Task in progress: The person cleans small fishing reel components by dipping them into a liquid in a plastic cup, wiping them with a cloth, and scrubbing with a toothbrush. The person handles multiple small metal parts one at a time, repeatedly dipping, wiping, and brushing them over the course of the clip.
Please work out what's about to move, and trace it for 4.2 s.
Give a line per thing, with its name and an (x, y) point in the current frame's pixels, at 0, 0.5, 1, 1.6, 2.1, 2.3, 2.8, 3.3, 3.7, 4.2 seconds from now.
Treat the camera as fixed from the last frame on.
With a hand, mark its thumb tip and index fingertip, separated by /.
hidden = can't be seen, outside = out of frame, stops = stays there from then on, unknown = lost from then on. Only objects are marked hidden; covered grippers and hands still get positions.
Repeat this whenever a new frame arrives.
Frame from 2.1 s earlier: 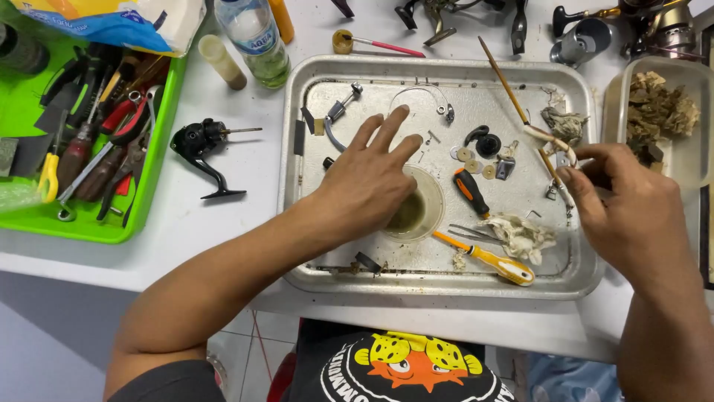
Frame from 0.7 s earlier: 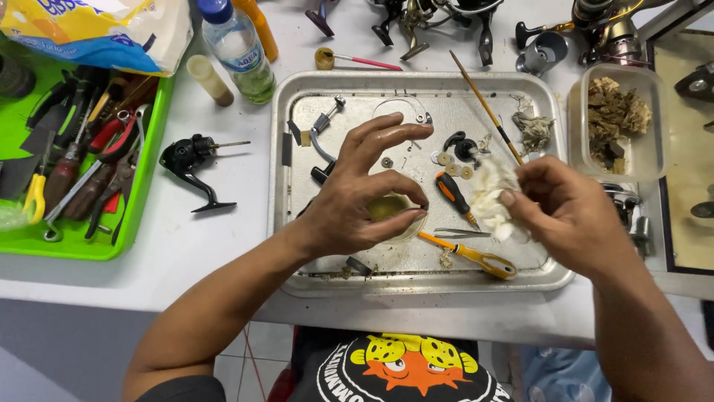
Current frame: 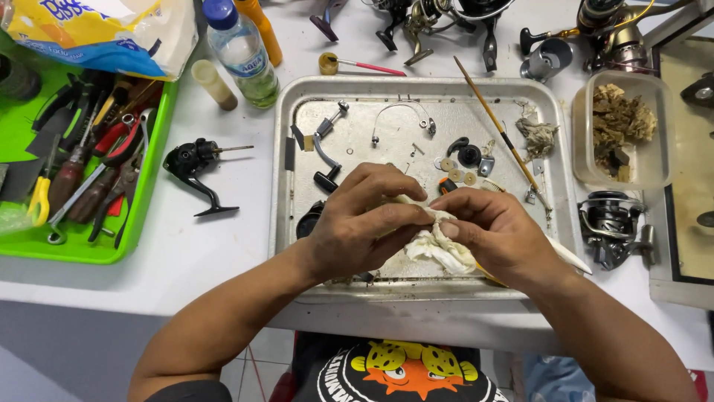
white wiping cloth: (440, 243) (437, 226) (426, 235) (422, 239) (409, 237) (414, 238) (423, 212) (422, 229) (428, 232) (428, 222)
left hand: (425, 219)/(432, 220) (429, 231)/(429, 206) (419, 228)/(420, 231) (424, 233)/(413, 233) (400, 229)/(408, 229) (407, 232)/(414, 229) (417, 229)/(417, 201) (415, 232)/(412, 237) (420, 232)/(418, 233) (418, 229)/(412, 217)
right hand: (439, 226)/(426, 206) (447, 222)/(443, 212) (432, 232)/(435, 233) (428, 228)/(426, 237) (414, 231)/(414, 236) (418, 231)/(420, 237) (445, 215)/(437, 205) (432, 221)/(424, 220) (439, 223)/(436, 224) (445, 218)/(439, 216)

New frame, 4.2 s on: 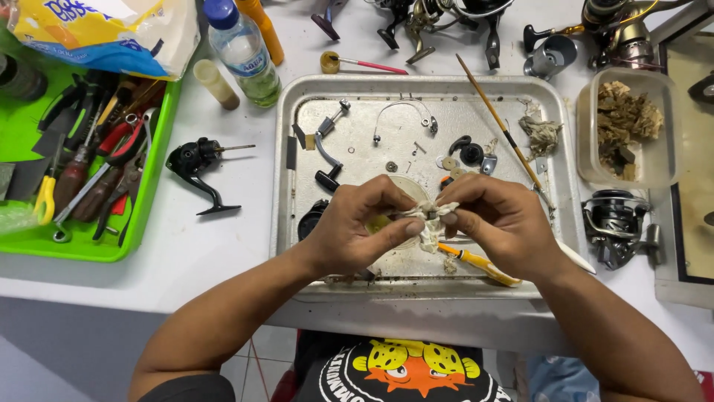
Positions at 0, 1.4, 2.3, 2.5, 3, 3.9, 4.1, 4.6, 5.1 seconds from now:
white wiping cloth: (430, 220) (422, 222) (422, 225) (415, 234) (430, 222) (439, 208) (438, 216) (434, 225) (452, 232)
small metal reel part: hidden hidden hidden hidden hidden (424, 207) (421, 206) (431, 220) (435, 227)
left hand: (419, 227)/(413, 214) (415, 218)/(424, 207) (428, 224)/(427, 218) (420, 219)/(417, 222) (423, 210)/(419, 223) (419, 210)/(434, 210) (419, 211)/(433, 212) (430, 226)/(437, 217) (433, 238)/(436, 219)
right hand: (446, 216)/(440, 214) (441, 212)/(438, 200) (432, 228)/(429, 203) (428, 232)/(425, 209) (434, 226)/(433, 213) (440, 210)/(441, 208) (443, 218)/(441, 200) (438, 227)/(437, 218) (443, 227)/(445, 220)

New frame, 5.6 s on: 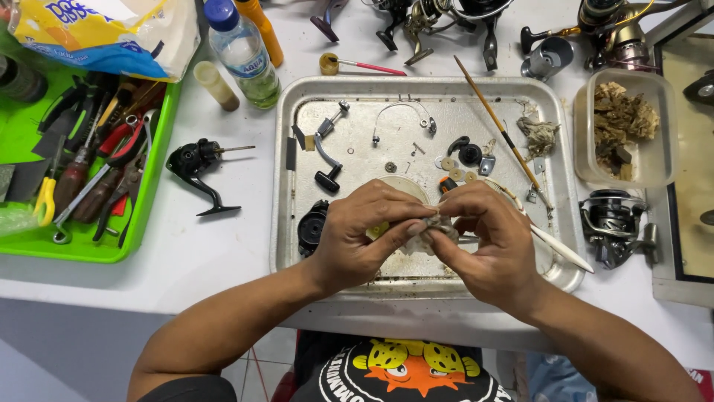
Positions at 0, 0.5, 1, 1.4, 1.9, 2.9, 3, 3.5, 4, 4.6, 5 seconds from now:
white wiping cloth: (433, 232) (441, 224) (446, 222) (463, 224) (457, 224) (466, 220) (473, 220) (450, 243) (441, 237) (429, 230) (435, 234)
left hand: (423, 223)/(430, 209) (409, 226)/(419, 217) (411, 230)/(423, 227) (402, 216)/(415, 216) (411, 229)/(425, 228) (415, 232)/(425, 228) (412, 222)/(421, 213) (429, 234)/(432, 215) (424, 220)/(428, 212) (420, 220)/(424, 217) (425, 227)/(430, 223)
right hand: (426, 229)/(438, 211) (444, 215)/(460, 214) (433, 238)/(426, 188) (436, 217)/(437, 202) (449, 208)/(442, 201) (439, 220)/(437, 208) (445, 220)/(446, 209) (425, 229)/(433, 228) (424, 219)/(428, 219) (421, 217)/(425, 222) (428, 224)/(431, 230)

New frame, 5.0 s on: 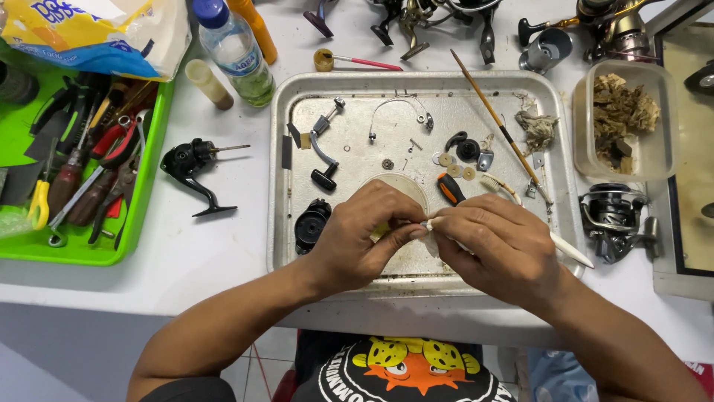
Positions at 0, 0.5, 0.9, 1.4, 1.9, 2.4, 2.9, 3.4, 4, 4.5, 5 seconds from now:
white wiping cloth: (433, 232) (450, 243) (456, 233) (466, 227) (463, 220) hidden hidden hidden hidden hidden (499, 213)
metal tweezers: hidden hidden hidden hidden hidden (461, 235) (461, 235) (461, 235) (459, 235) (418, 224) (419, 216)
small metal reel part: (426, 224) hidden hidden hidden (422, 215) (423, 151) (415, 152) stops
left hand: (423, 225)/(428, 221) (424, 226)/(430, 221) (424, 226)/(425, 225) (413, 221)/(416, 214) (417, 220)/(417, 220) (376, 168)/(366, 172) (373, 187)/(365, 172) (370, 196)/(373, 181) (364, 192)/(367, 178) (372, 198)/(375, 181) (372, 198)/(375, 183)
right hand: (426, 222)/(429, 228) (433, 229)/(430, 223) (431, 226)/(425, 223) (453, 218)/(452, 211) (429, 224)/(424, 212) (426, 158)/(424, 147) (459, 210)/(474, 204) (466, 216)/(477, 201) (462, 241)/(473, 231) (425, 231)/(425, 217) (396, 232)/(412, 233)

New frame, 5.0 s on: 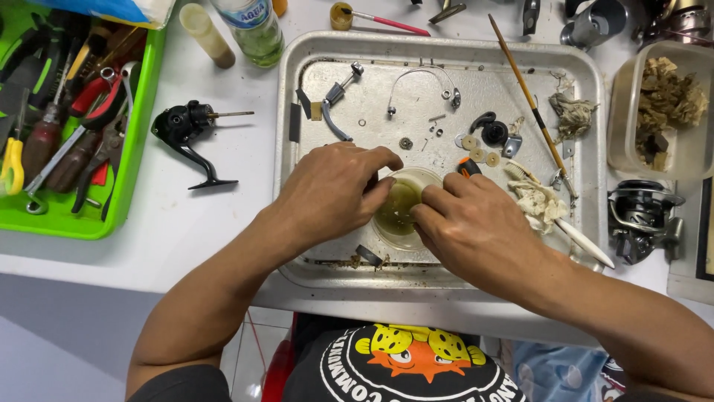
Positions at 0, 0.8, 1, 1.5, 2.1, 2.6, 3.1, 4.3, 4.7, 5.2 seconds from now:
white wiping cloth: (538, 204) (538, 204) (538, 204) (538, 204) (538, 204) (538, 204) (540, 207) (486, 201) (472, 214) (465, 215)
metal tweezers: (447, 208) (455, 193) (462, 190) (489, 198) (479, 222) (480, 228) stops
left hand: (392, 182)/(395, 164) (408, 208)/(412, 175) (425, 210)/(417, 180) (426, 203)/(430, 185) (433, 205)/(429, 187) (415, 199)/(422, 182) (418, 205)/(428, 192) (447, 217)/(451, 198) (438, 199)/(443, 184) (439, 201)/(440, 184)
right hand: (416, 220)/(432, 222) (453, 200)/(454, 187) (459, 196)/(461, 186) (489, 215)/(488, 195) (476, 231)/(485, 214) (501, 217)/(506, 199) (520, 221)/(544, 193) (457, 187)/(463, 182) (450, 194)/(431, 186) (459, 197)/(452, 179)

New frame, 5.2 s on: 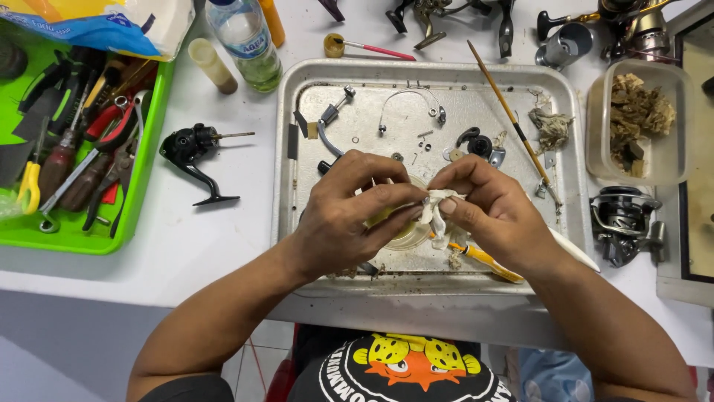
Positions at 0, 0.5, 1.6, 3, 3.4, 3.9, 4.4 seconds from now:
white wiping cloth: (437, 213) (431, 212) (442, 200) (426, 219) (434, 228) (422, 249) (428, 206)
left hand: (421, 207)/(421, 191) (413, 205)/(415, 192) (418, 209)/(416, 194) (421, 209)/(431, 205) (422, 221)/(431, 210) (428, 235)/(422, 235) (424, 210)/(424, 210)
right hand: (442, 204)/(436, 189) (435, 208)/(438, 191) (460, 197)/(454, 182) (432, 208)/(426, 199) (430, 209)/(433, 208) (419, 223)/(424, 231) (418, 215)/(411, 194)

